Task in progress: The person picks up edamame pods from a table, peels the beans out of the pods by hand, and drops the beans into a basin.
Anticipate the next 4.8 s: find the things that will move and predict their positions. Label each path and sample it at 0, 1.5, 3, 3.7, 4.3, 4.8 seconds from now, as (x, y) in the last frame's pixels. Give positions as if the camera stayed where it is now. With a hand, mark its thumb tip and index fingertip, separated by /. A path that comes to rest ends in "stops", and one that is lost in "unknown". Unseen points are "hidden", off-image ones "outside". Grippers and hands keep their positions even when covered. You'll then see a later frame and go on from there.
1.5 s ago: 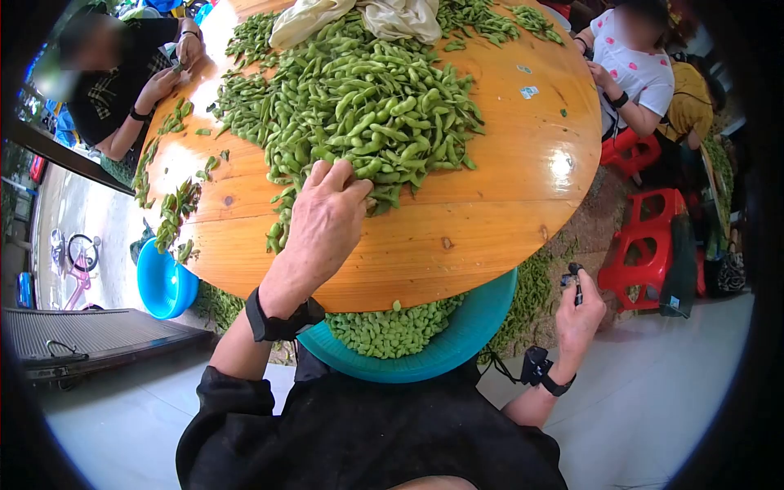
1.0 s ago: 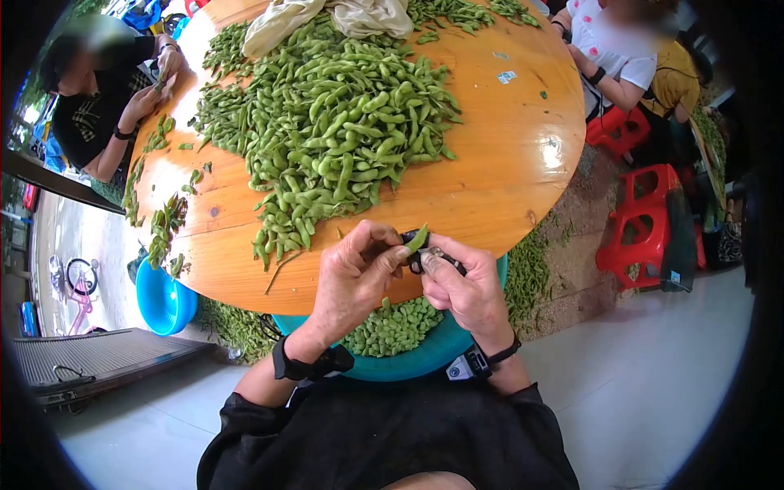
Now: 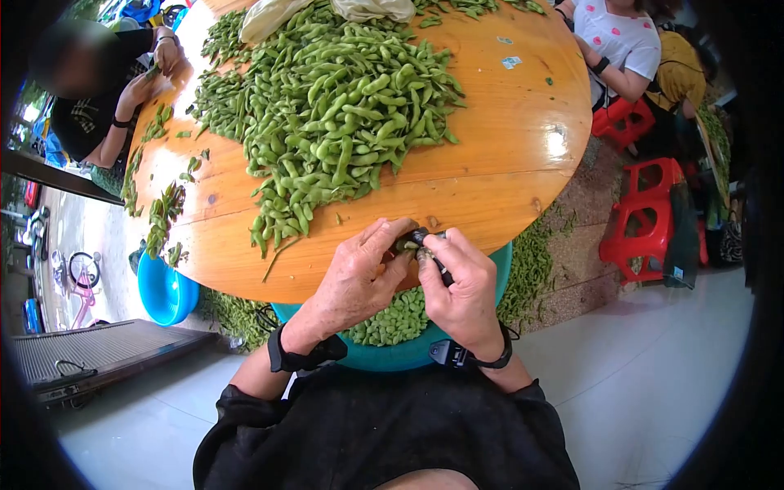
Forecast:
small black shelling tool: (430, 251) (445, 237) (451, 276) (441, 252) (442, 243) (459, 244)
green edamame pod: (410, 247) (426, 231) (419, 278) (422, 243) (419, 235) (437, 237)
left hand: (405, 254)/(410, 226) (412, 247)/(408, 242) (423, 247)/(418, 254) (420, 242)/(438, 239) (417, 238)/(439, 227) (432, 243)/(450, 226)
right hand: (421, 260)/(421, 240) (441, 244)/(424, 227) (434, 287)/(426, 274) (439, 256)/(440, 242) (440, 252)/(441, 231) (455, 247)/(459, 230)

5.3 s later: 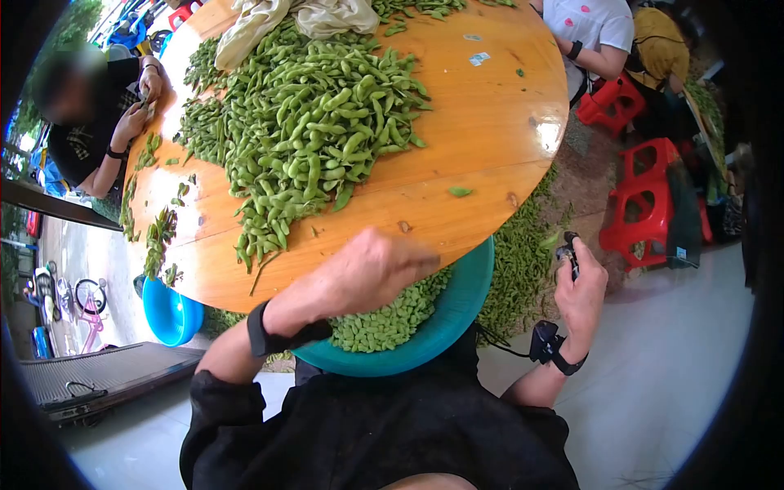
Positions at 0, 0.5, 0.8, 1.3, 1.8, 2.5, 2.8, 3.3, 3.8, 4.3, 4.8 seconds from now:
small black shelling tool: (570, 251) (502, 233) (450, 236) (402, 248) (391, 257) (420, 263) (418, 257) (461, 245) (531, 238) (385, 226) (394, 239)
green edamame pod: (459, 192) (465, 205) (430, 235) (388, 252) (373, 250) (399, 258) (397, 257) (443, 243) hidden hidden hidden
left hand: (422, 278)/(439, 274) (452, 207)/(453, 195) (420, 243)/(417, 235) (379, 258)/(375, 244) (365, 256)/(366, 236) (391, 268)/(407, 250) (391, 267)/(404, 239) (384, 306)/(412, 283) (312, 181)/(306, 166) (357, 246)/(351, 235) (361, 253)/(355, 248)
right hand: (567, 257)/(568, 239) (496, 238)/(488, 224) (444, 243)/(430, 227) (405, 254)/(387, 249) (384, 262)/(382, 249) (415, 267)/(412, 253) (415, 266)/(412, 253) (458, 251)/(455, 241) (526, 239)/(523, 224) (381, 239)/(367, 219) (389, 249)/(374, 237)

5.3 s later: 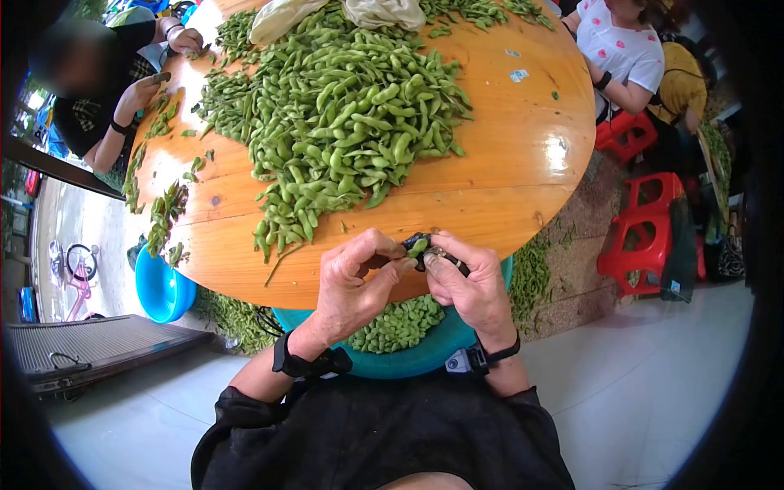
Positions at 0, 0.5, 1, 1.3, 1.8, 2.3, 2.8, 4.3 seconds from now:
small black shelling tool: (434, 250) (436, 264) (437, 267) (436, 264) (428, 252) (549, 263) (564, 252) (450, 218)
green edamame pod: (418, 247) (416, 259) (415, 259) (411, 261) (406, 245) (533, 247) hidden hidden
bunch of edamame pods: (284, 224) (284, 224) (284, 224) (284, 224) (284, 224) (284, 224) (321, 215) (377, 176)
left hand: (407, 262)/(397, 258) (423, 265)/(412, 246) (415, 268)/(416, 250) (406, 262)/(418, 245) (420, 266)/(424, 262) (406, 335)/(421, 320) (313, 248)/(304, 201) (412, 220)/(412, 206)
right hand: (429, 261)/(414, 244) (428, 271)/(422, 252) (432, 272)/(428, 257) (431, 269)/(427, 252) (418, 268)/(421, 245) (538, 262)/(536, 249) (563, 257)/(567, 237) (449, 219)/(427, 204)

